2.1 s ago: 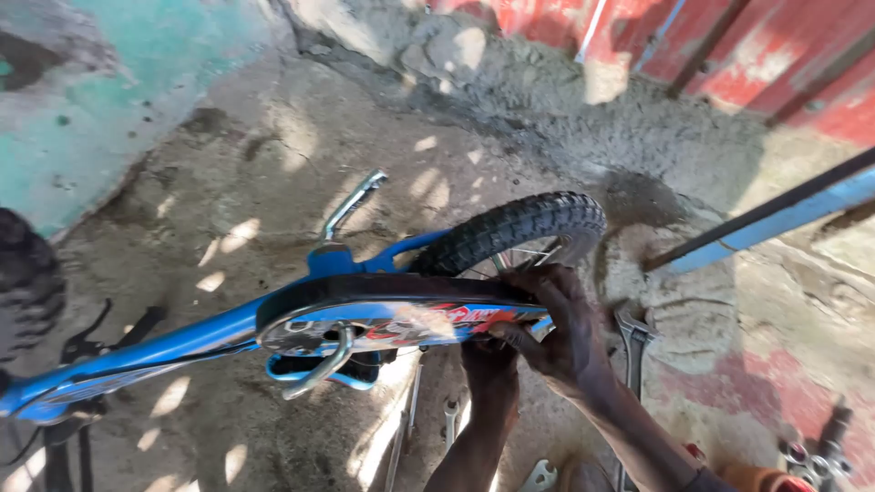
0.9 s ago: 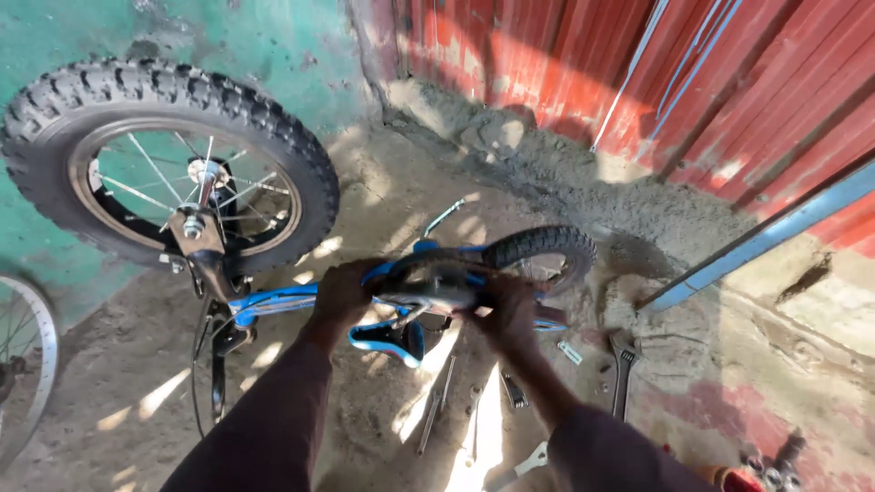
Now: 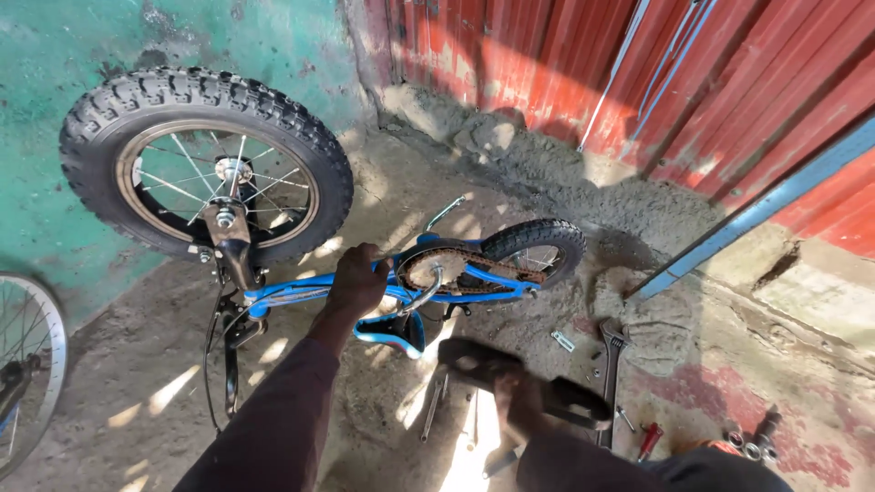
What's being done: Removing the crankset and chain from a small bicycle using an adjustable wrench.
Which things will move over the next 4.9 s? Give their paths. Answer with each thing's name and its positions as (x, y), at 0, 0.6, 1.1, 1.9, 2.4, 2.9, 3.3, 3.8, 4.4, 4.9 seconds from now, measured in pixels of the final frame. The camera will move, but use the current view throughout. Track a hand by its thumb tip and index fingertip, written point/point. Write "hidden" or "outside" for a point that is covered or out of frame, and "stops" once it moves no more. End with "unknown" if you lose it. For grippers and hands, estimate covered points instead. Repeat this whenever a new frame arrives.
black plastic chain guard: (525, 384) (516, 358) stops
left hand: (388, 264)/(377, 255) (417, 302)/(402, 296) (421, 316)/(407, 312) (423, 322)/(411, 319) (392, 296)/(381, 300) (397, 276)/(388, 284) (398, 284)/(393, 290) (396, 273)/(390, 280) (386, 249)/(382, 275) (348, 287)/(326, 295)
right hand: (506, 391)/(506, 381) (511, 299)/(510, 301) (504, 264)/(501, 259) (491, 263)/(496, 264) (457, 239)/(462, 224) (443, 252)/(450, 249) (445, 254)/(456, 254) (434, 259)/(446, 261) (380, 302)/(397, 317) (360, 245)/(372, 264)

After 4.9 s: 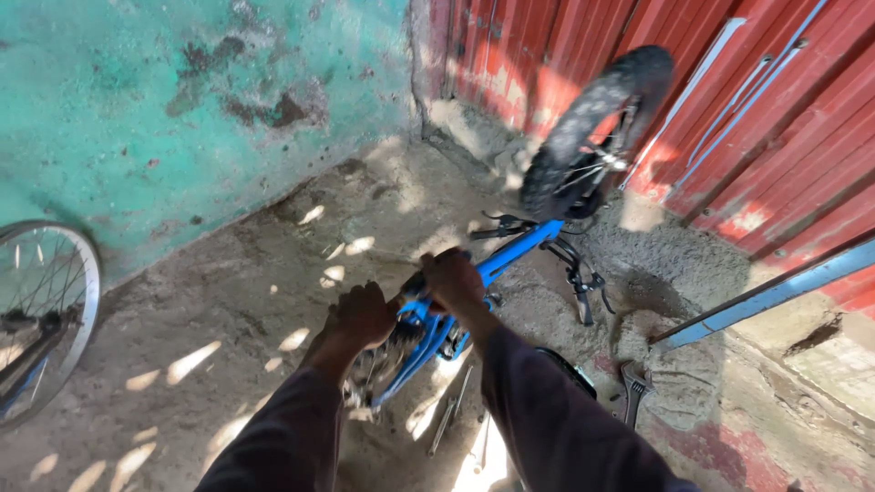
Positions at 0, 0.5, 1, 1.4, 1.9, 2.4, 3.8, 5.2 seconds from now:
small blue bicycle: (448, 284) (438, 291) (430, 274) (438, 288) (432, 271) (437, 267) (423, 272) (430, 265)
left hand: (399, 301)/(372, 305) (376, 357)/(370, 337) (329, 323)/(332, 307) (337, 318)/(330, 311) (314, 303)/(309, 290) (400, 284)/(396, 283) (479, 301)/(484, 294) (435, 293)/(429, 290)
right hand: (425, 261)/(429, 281) (430, 254)/(433, 266) (436, 241)/(433, 251) (499, 222)/(501, 235) (531, 250)/(536, 243) (484, 306)/(492, 299) (481, 352)/(488, 335) (491, 351)/(497, 334)

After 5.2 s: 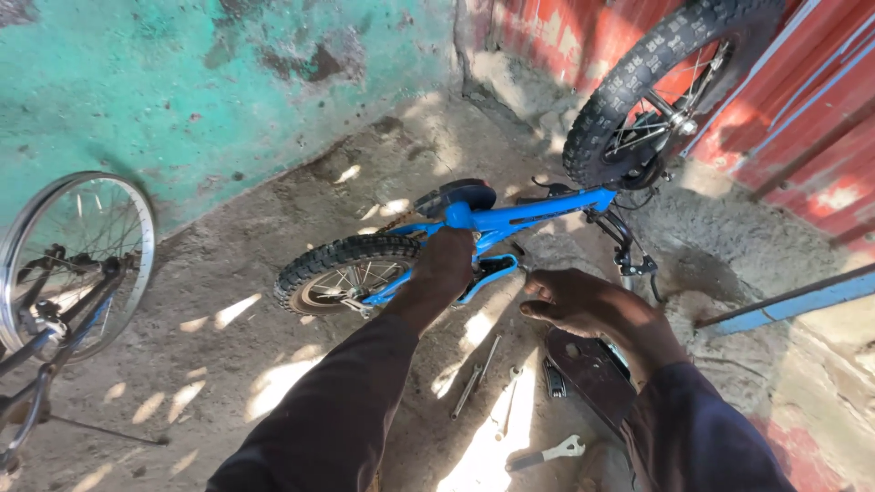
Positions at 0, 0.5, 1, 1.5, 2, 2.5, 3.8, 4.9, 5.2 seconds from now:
small blue bicycle: (465, 224) (464, 221) (468, 233) (468, 234) (469, 234) (471, 242) (462, 237) (480, 236) (482, 238)
left hand: (469, 253)/(462, 250) (352, 278)/(342, 246) (361, 272)/(365, 256) (371, 274)/(368, 255) (404, 274)/(391, 249) (460, 291)/(447, 278) (482, 304)/(466, 281) (455, 259)/(466, 264) (453, 260)/(469, 264)
right hand: (522, 311)/(530, 296) (561, 203)/(597, 175) (545, 198)/(579, 172) (495, 286)/(510, 255) (475, 264)/(473, 250) (505, 252)/(500, 257) (471, 263)/(483, 264) (479, 265)/(490, 265) (544, 243)/(533, 251)

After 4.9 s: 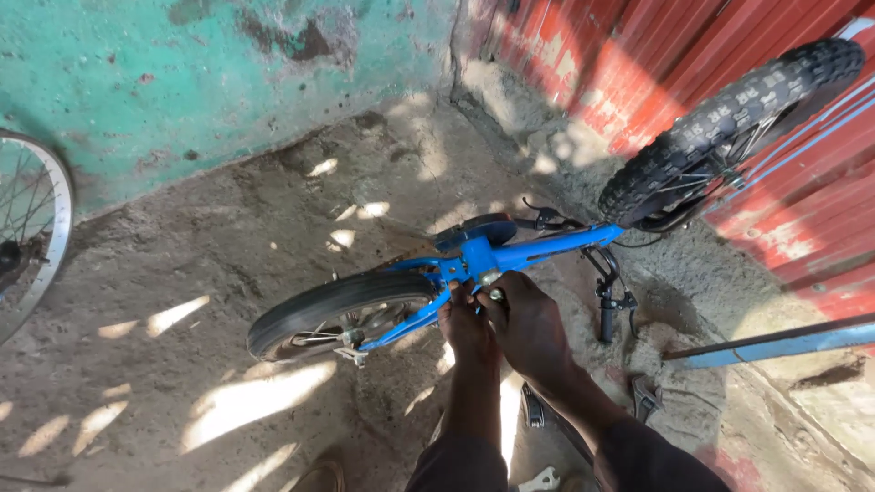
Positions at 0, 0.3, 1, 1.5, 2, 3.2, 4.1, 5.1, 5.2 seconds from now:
small blue bicycle: (483, 260) (479, 260) (474, 261) (479, 262) (477, 260) (475, 256) (474, 269) (592, 270) (592, 270)
black plastic chain guard: (563, 421) (563, 421) (563, 421) (563, 421) (563, 421) (563, 421) (563, 421) (605, 434) (632, 429)
left hand: (450, 281)/(462, 288) (447, 282)/(464, 287) (442, 277)/(462, 281) (450, 276)/(461, 280) (449, 275)/(459, 280) (451, 275)/(464, 284) (507, 328)/(495, 309) (624, 458)/(605, 455) (634, 458)/(624, 453)
right hand: (485, 294)/(496, 295) (547, 270)/(532, 277) (503, 282)/(501, 285) (525, 290)/(513, 294) (528, 270)/(526, 279) (525, 284)/(512, 291) (540, 313)/(564, 340) (609, 490)/(631, 446) (619, 491)/(646, 456)

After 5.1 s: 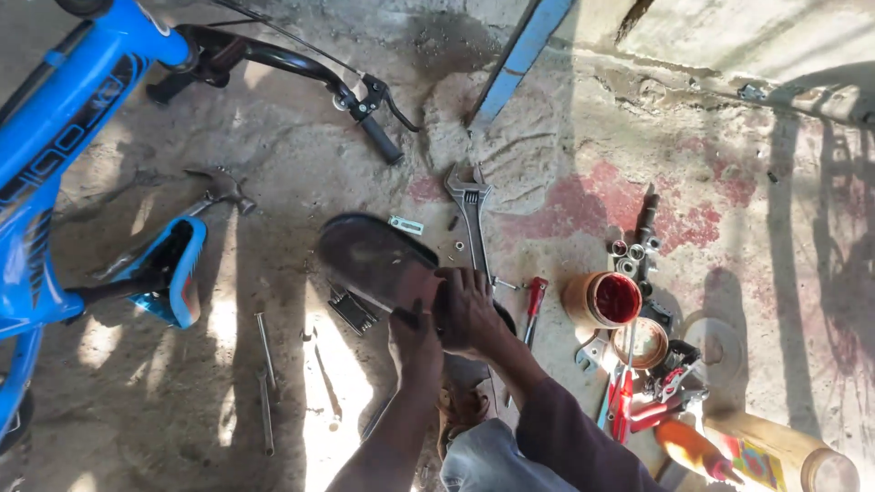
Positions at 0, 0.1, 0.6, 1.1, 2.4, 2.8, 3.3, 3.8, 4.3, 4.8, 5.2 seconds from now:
small blue bicycle: (41, 191) (41, 191) (41, 191) (41, 191) outside outside outside outside outside outside outside
black plastic chain guard: (407, 284) (426, 262) (535, 211) (504, 215) stops
large adjustable wrench: (476, 249) (476, 249) (476, 249) (482, 241) outside hidden hidden hidden outside outside hidden
left hand: (425, 309)/(415, 310) (433, 303)/(428, 298) (476, 318)/(478, 311) (462, 316)/(468, 312) outside outside outside outside outside (36, 453)/(6, 469) outside
right hand: (436, 342)/(441, 274) (445, 337)/(457, 277) (492, 254)/(523, 234) (482, 263)/(509, 256) outside outside unknown

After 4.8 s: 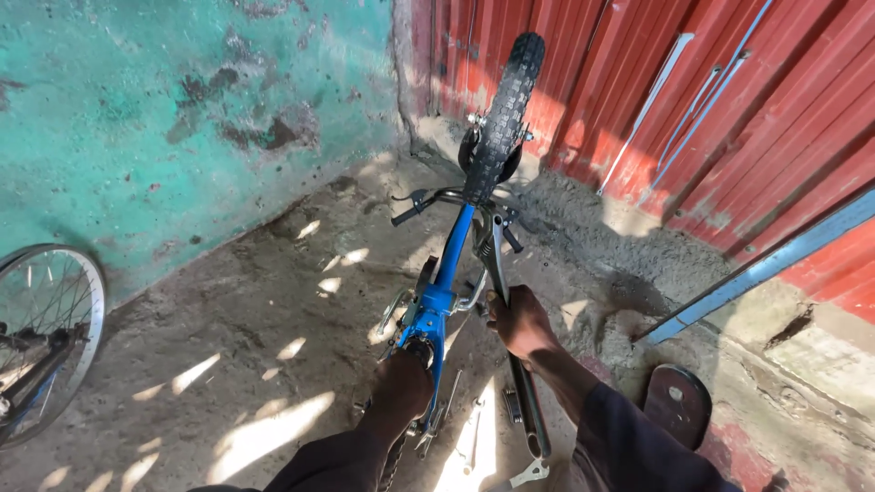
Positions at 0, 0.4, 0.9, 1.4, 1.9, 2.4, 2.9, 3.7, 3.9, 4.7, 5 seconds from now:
small blue bicycle: (436, 298) (435, 292) (428, 283) (437, 278) (435, 275) (437, 279) (436, 277) (438, 278) (438, 279) (446, 282) (448, 282)
large adjustable wrench: (511, 325) (513, 298) (507, 340) (509, 372) (498, 368) (497, 346) (497, 335) (491, 336) (493, 340) (486, 361) (473, 360)
left hand: (424, 369)/(400, 369) (426, 357)/(400, 359) (443, 350)/(418, 359) (448, 349)/(427, 356) (391, 302)/(376, 311) (397, 293)/(383, 310) (397, 292)/(386, 311) (400, 294)/(386, 312) (399, 303)/(388, 311) (414, 297)/(407, 301) (408, 283)/(415, 296)
right hand: (488, 294)/(491, 316) (491, 279)/(505, 254) (482, 313)/(484, 330) (492, 356)/(489, 367) (476, 348)/(476, 360) (484, 319)/(471, 323) (495, 273)/(474, 311) (495, 271)/(468, 318) (489, 282)/(468, 309) (472, 319)/(467, 323) (460, 330)/(463, 333)

